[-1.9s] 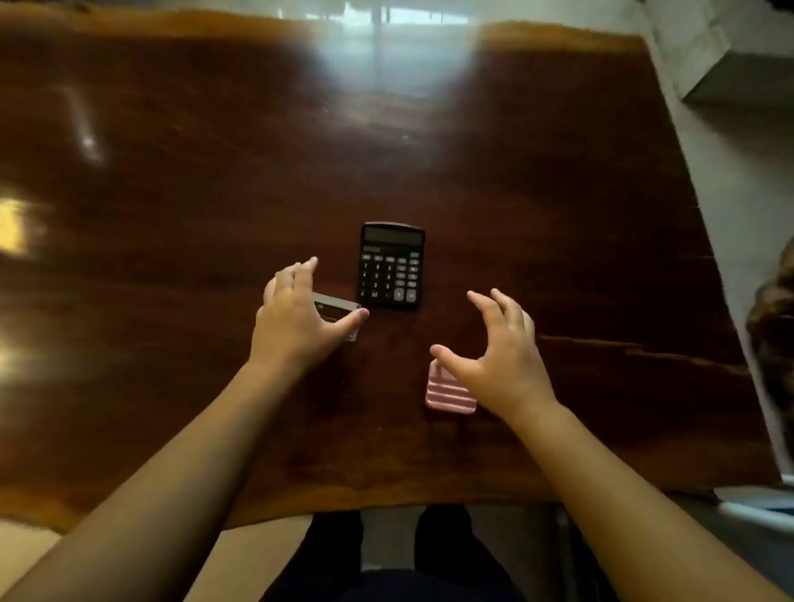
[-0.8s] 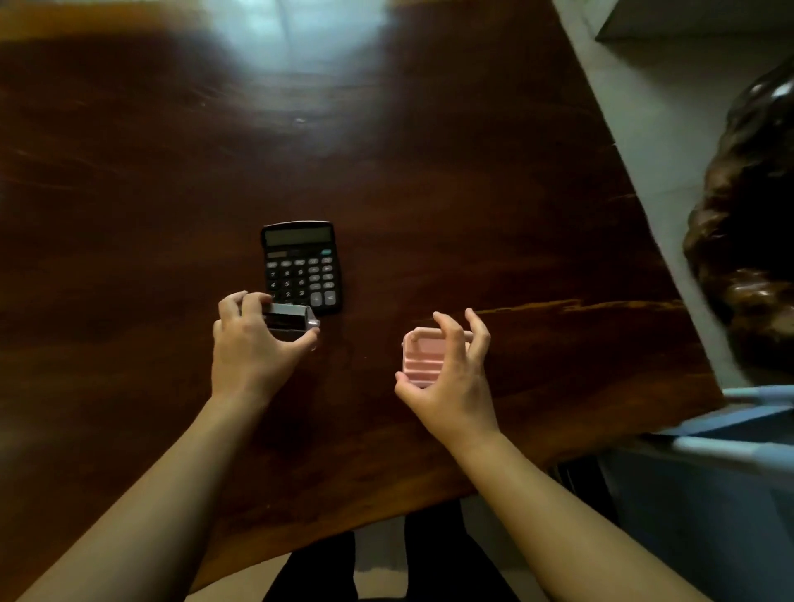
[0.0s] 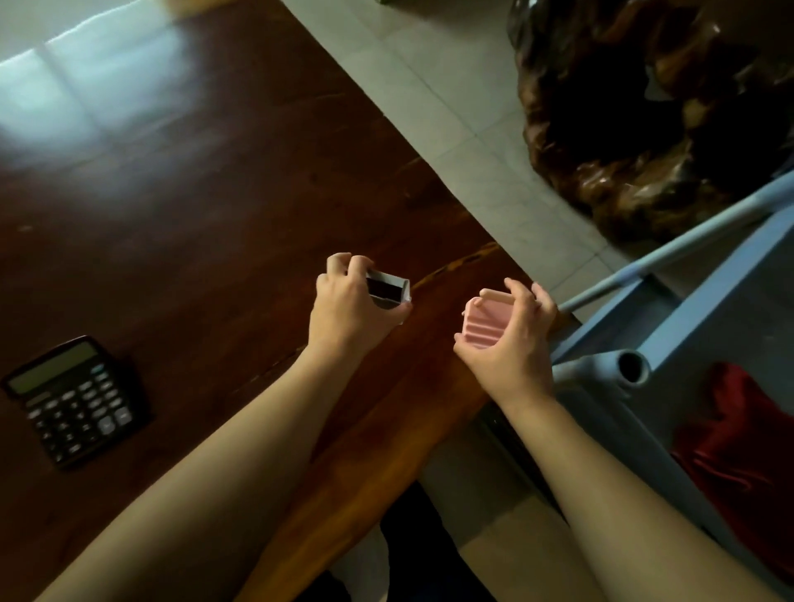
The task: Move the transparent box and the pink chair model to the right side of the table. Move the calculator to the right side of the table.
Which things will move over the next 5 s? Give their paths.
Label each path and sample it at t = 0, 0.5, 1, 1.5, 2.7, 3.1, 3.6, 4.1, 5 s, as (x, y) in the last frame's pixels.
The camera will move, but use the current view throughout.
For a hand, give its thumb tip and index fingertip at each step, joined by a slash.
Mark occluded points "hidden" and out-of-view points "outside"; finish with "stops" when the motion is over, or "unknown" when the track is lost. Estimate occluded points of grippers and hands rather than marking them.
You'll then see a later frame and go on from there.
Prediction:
black calculator: (72, 401) (72, 401) (72, 401) (72, 401) (72, 401) (77, 395) (166, 364) (325, 272) (354, 252)
transparent box: (380, 289) (429, 298) (422, 306) stops
left hand: (412, 303)/(370, 264) (455, 321)/(425, 275) (445, 333)/(412, 271) (305, 392)/(255, 344) (29, 552)/outside (31, 555)/outside (101, 498)/(33, 471) (217, 424)/(162, 383) (202, 467)/(138, 433)
right hand: (456, 337)/(508, 280) (466, 341)/(519, 294) (456, 343)/(519, 286) (360, 371)/(390, 302) (28, 473)/(43, 382) (39, 466)/(37, 379) (127, 427)/(145, 337) (282, 311)/(321, 250) (305, 284)/(358, 231)

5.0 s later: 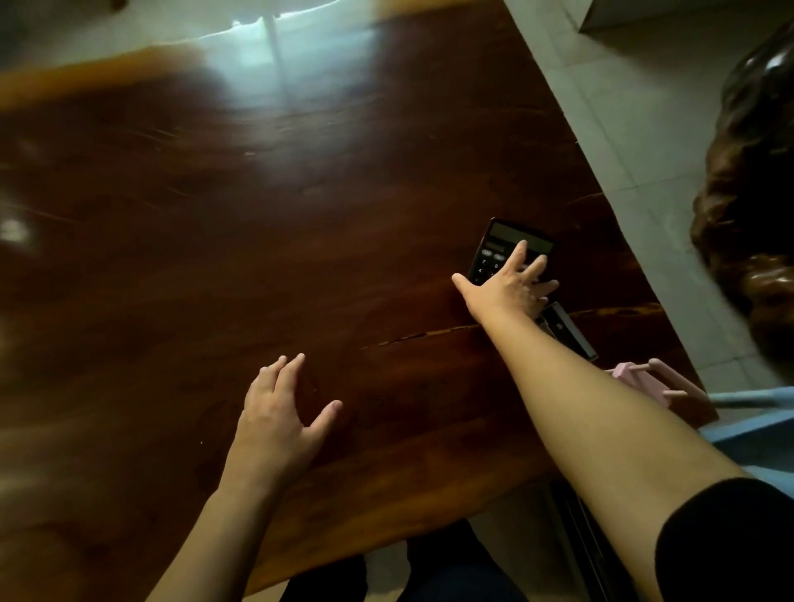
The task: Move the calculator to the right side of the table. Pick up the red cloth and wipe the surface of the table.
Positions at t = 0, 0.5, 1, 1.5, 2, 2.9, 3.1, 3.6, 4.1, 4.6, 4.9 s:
red cloth: outside outside outside outside outside outside outside outside outside (441, 590) (293, 512)
left hand: (338, 401)/(297, 350) (276, 453)/(249, 370) (344, 576)/(366, 432) outside outside outside outside outside outside (355, 580)/(373, 553) (210, 490)/(225, 472)
right hand: (457, 276)/(526, 244) (398, 393)/(448, 338) outside/(574, 553) outside outside outside outside outside outside (535, 575)/(539, 586) (342, 468)/(329, 468)

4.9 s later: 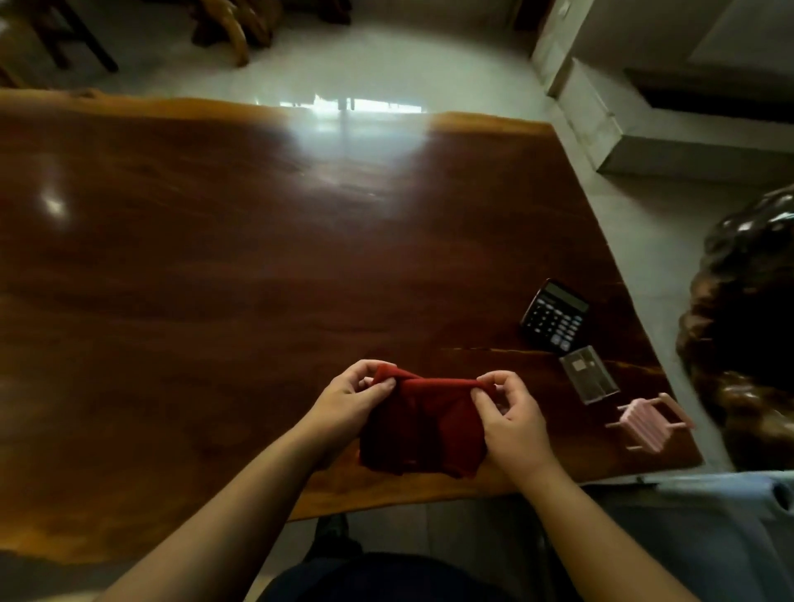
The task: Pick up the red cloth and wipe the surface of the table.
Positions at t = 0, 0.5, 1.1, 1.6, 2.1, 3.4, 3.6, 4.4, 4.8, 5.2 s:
red cloth: (424, 422) (448, 386) (447, 379) (436, 375) (332, 391) (490, 410) (477, 395) (336, 404) (314, 466) (381, 458)
left hand: (394, 382)/(401, 375) (415, 366)/(421, 356) (348, 436)/(308, 402) (316, 460)/(260, 422) (283, 488)/(213, 446) (380, 445)/(331, 375) (369, 450)/(315, 386) (307, 494)/(239, 427) (304, 528)/(233, 446) (349, 495)/(289, 410)
right hand: (476, 389)/(476, 382) (478, 354)/(478, 348) (417, 380)/(434, 347) (400, 378)/(414, 343) (288, 401)/(302, 358) (456, 410)/(471, 369) (439, 383)/(459, 348) (284, 415)/(294, 366) (269, 495)/(270, 437) (347, 485)/(342, 429)

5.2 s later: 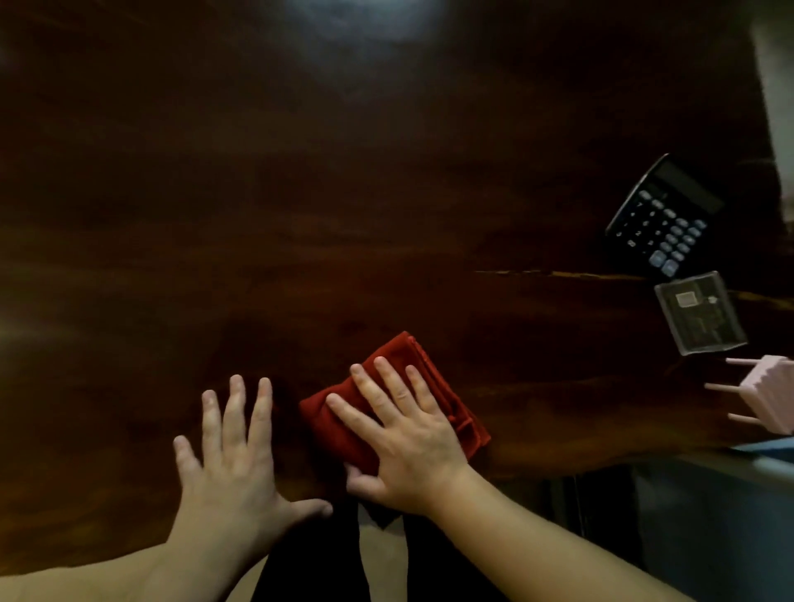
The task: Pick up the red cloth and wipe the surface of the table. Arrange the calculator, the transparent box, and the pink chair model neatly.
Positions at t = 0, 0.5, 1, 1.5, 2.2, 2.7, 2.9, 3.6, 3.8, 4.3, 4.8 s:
black calculator: (665, 217) (665, 217) (665, 217) (665, 217) (665, 217) (665, 217) (665, 217) (665, 217) (665, 217) (672, 216) (595, 201)
transparent box: (701, 313) (701, 313) (701, 313) (701, 313) (701, 313) (701, 313) (701, 313) (701, 313) (701, 313) (699, 314) (682, 300)
red cloth: (395, 410) (548, 371) (421, 329) (362, 392) (370, 407) (373, 412) (374, 408) (367, 427) stops
left hand: (346, 503)/(252, 374) (386, 475)/(310, 352) (358, 476)/(256, 375) (302, 453)/(237, 386) (307, 392)/(276, 365) (291, 396)/(279, 375) (294, 388)/(283, 362) (657, 246)/(600, 160) (719, 235)/(657, 142) (723, 262)/(700, 145) (648, 233)/(604, 119)
right hand: (347, 465)/(338, 390) (501, 359)/(533, 304) (357, 329)/(386, 265) (286, 435)/(306, 352) (383, 374)/(382, 318) (387, 381)/(384, 363) (395, 373)/(398, 336) (751, 302)/outside (735, 299)/outside (722, 322)/(752, 287) (701, 307)/(724, 272)

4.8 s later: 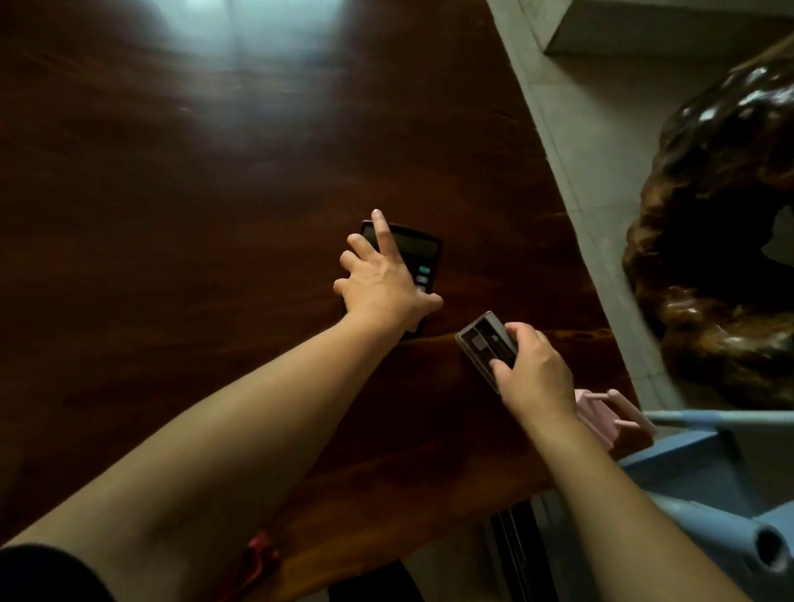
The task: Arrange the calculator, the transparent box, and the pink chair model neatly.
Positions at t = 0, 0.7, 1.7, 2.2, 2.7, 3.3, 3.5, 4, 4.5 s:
black calculator: (397, 276) (7, 350) outside stops
transparent box: (491, 350) (168, 333) (107, 351) stops
pink chair model: (602, 418) (602, 418) (602, 418) (602, 418) (589, 418) (552, 384) (465, 353) (231, 314) (169, 314)
left hand: (440, 300)/(374, 212) (77, 342)/outside (9, 382)/outside (310, 439)/(270, 345) (396, 452)/(367, 363) (339, 440)/(302, 360) (288, 443)/(244, 369) (104, 484)/(33, 428) (47, 516)/(2, 464)
right hand: (496, 359)/(510, 323) (182, 344)/(153, 304) (122, 381)/(125, 309) (439, 380)/(487, 345) (558, 423)/(602, 422) (516, 393)/(551, 384) (427, 373)/(465, 352) (186, 350)/(232, 306) (144, 361)/(176, 310)

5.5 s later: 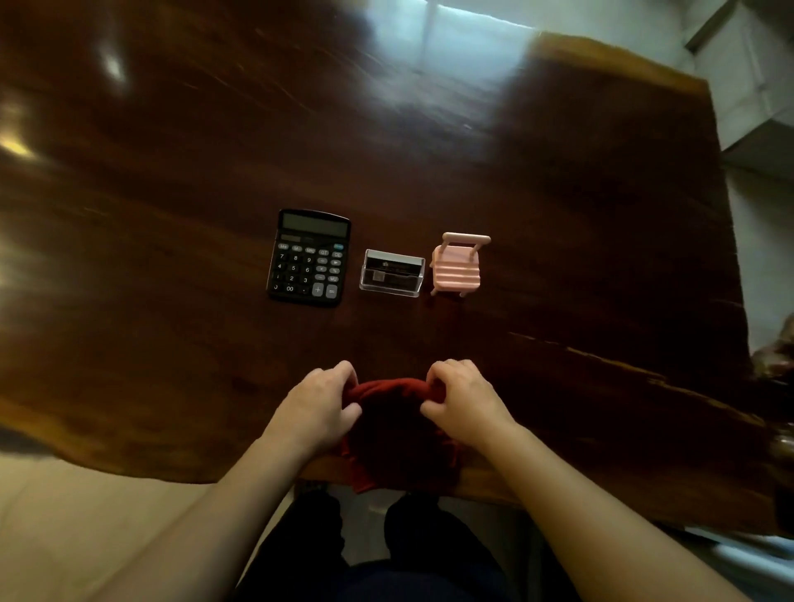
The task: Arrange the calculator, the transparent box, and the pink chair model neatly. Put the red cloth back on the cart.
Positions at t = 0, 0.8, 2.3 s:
red cloth: (399, 432) (528, 506) outside
left hand: (359, 403)/(357, 393) (486, 416)/(516, 400) outside
right hand: (422, 400)/(424, 386) (646, 531)/(647, 510) outside

